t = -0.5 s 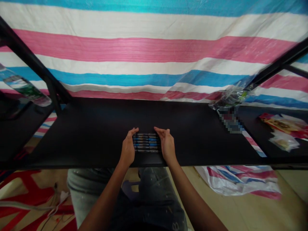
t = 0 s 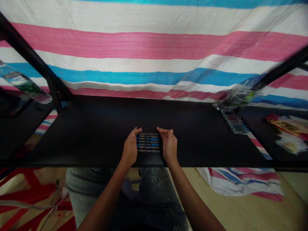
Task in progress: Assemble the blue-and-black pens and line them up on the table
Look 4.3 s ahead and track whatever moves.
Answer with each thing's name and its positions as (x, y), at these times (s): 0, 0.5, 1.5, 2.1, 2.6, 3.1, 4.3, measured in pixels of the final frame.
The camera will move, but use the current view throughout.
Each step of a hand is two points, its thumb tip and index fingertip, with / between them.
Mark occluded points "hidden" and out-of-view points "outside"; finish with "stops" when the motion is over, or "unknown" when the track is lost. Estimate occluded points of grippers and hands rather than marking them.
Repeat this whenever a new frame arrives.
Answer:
left hand: (133, 133)/(142, 131) (123, 131)/(137, 131) (127, 133)/(139, 134) (128, 133)/(140, 134) (133, 108)/(136, 111) (143, 109)/(143, 112) (147, 116)/(147, 118)
right hand: (171, 130)/(161, 132) (176, 130)/(163, 131) (175, 130)/(163, 131) (175, 131)/(163, 130) (169, 114)/(164, 117) (156, 104)/(154, 110) (154, 105)/(152, 111)

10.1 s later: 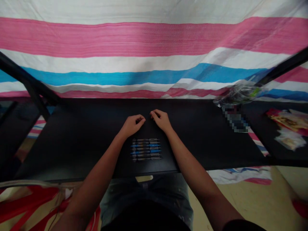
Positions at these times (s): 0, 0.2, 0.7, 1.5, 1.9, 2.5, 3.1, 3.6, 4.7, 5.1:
black-and-clear pen: (146, 140) (146, 140) (147, 140) (146, 119) (146, 118) (146, 117) (146, 115) (147, 116) (155, 112) (155, 111)
left hand: (145, 120)/(145, 121) (145, 121)/(146, 121) (151, 140)/(148, 138) (144, 121)/(144, 120) (143, 118)/(143, 119) (142, 118)/(142, 116) (141, 117)/(144, 116) (142, 119)/(144, 116) (142, 117)/(140, 118) (139, 116)/(140, 115)
right hand: (151, 111)/(150, 115) (150, 112)/(149, 116) (151, 113)/(150, 116) (149, 115)/(151, 120) (149, 119)/(148, 115) (149, 116)/(149, 112) (150, 114)/(150, 112) (147, 117)/(147, 115) (156, 108)/(155, 109) (156, 107)/(155, 108)

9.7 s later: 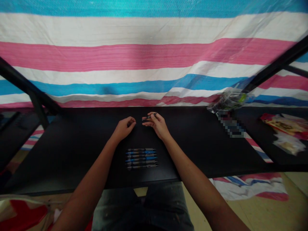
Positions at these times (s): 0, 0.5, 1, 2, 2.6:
black-and-clear pen: (150, 117) (149, 118) (142, 121) (138, 119) (139, 118)
left hand: (135, 123)/(136, 123) (136, 123)/(137, 123) (139, 125)/(137, 125) (134, 119)/(133, 113) (134, 118)/(132, 113)
right hand: (152, 114)/(149, 115) (151, 115)/(148, 115) (147, 119)/(145, 118) (143, 123)/(144, 122) (145, 120)/(144, 121)

